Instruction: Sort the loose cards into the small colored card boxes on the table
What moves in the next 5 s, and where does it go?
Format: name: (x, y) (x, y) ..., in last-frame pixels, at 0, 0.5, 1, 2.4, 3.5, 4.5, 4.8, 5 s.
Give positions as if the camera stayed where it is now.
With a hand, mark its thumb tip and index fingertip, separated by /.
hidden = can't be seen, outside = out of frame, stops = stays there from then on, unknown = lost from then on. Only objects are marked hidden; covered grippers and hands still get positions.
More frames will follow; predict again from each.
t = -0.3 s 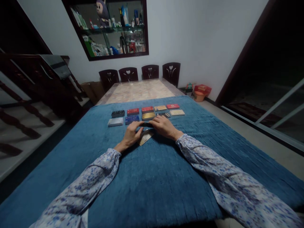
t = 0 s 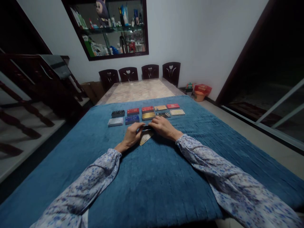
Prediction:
black card with pale back: (147, 127) (146, 124) (146, 125) (157, 117) (164, 111) (161, 111) (162, 114) (162, 114)
left hand: (142, 128)/(145, 125) (138, 128)/(143, 125) (139, 130)/(144, 123) (153, 125)/(156, 117) (157, 119)/(159, 118) (155, 120)/(158, 119) (150, 125)/(153, 124) (147, 129)/(149, 128)
right hand: (151, 126)/(148, 126) (153, 125)/(147, 123) (154, 127)/(147, 121) (165, 123)/(157, 117) (169, 117)/(165, 116) (169, 117)/(165, 116) (166, 115)/(163, 115) (162, 120)/(158, 119)

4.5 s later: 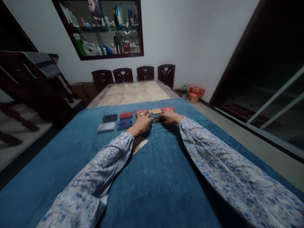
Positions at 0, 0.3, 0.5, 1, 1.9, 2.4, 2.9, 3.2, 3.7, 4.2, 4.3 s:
black card with pale back: (140, 144) (140, 144) (140, 144) (140, 144) (137, 145) (137, 145) (138, 140) (138, 139) (138, 136) (141, 133) (141, 135)
left hand: (149, 125)/(152, 124) (144, 130)/(148, 129) (141, 135)/(144, 134) (137, 148)/(137, 147) (135, 150)/(135, 149) (136, 151)/(135, 152) (129, 145)/(136, 139) (128, 144)/(135, 138) (129, 142)/(133, 140) (130, 142)/(134, 139) (130, 141)/(133, 137)
right hand: (164, 121)/(160, 120) (161, 120)/(158, 120) (157, 125)/(153, 124) (146, 143)/(140, 141) (143, 144)/(140, 144) (143, 145)/(141, 145) (145, 137)/(140, 137) (146, 138)/(141, 136) (144, 132)/(143, 134) (143, 129)/(139, 128) (142, 132)/(138, 130)

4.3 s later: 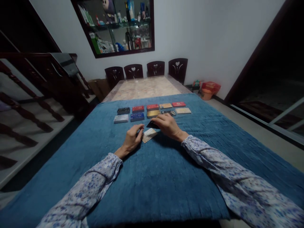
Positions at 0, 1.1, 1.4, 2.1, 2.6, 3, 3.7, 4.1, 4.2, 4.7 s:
black card with pale back: (153, 125) (148, 129) (148, 128) (150, 128) (149, 129) (154, 125) (167, 112) stops
left hand: (142, 130)/(145, 127) (141, 132)/(145, 128) (142, 134)/(145, 126) (144, 135)/(146, 124) (146, 135)/(146, 125) (151, 132)/(151, 123) (162, 118)/(163, 113) (163, 115)/(164, 111) (163, 115)/(165, 111) (163, 117)/(164, 115)
right hand: (153, 122)/(149, 121) (157, 129)/(151, 126) (157, 131)/(150, 124) (157, 132)/(149, 121) (156, 133)/(149, 123) (162, 129)/(154, 121) (172, 116)/(166, 112) (174, 114)/(168, 110) (174, 115)/(168, 111) (174, 116)/(170, 114)

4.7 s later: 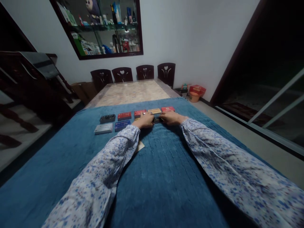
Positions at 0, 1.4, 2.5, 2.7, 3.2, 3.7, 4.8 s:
black card with pale back: (140, 146) (140, 146) (135, 145) (136, 144) (136, 139) (136, 137) (134, 137)
left hand: (152, 124)/(154, 122) (129, 143)/(132, 142) (130, 151)/(130, 152) (127, 148)/(130, 148) (124, 144)/(130, 140) (125, 144)/(130, 141) (128, 145)/(129, 142)
right hand: (164, 123)/(159, 121) (147, 135)/(144, 134) (139, 146)/(136, 145) (140, 142)/(137, 143) (144, 138)/(139, 139) (142, 134)/(139, 136) (140, 137)/(136, 138)

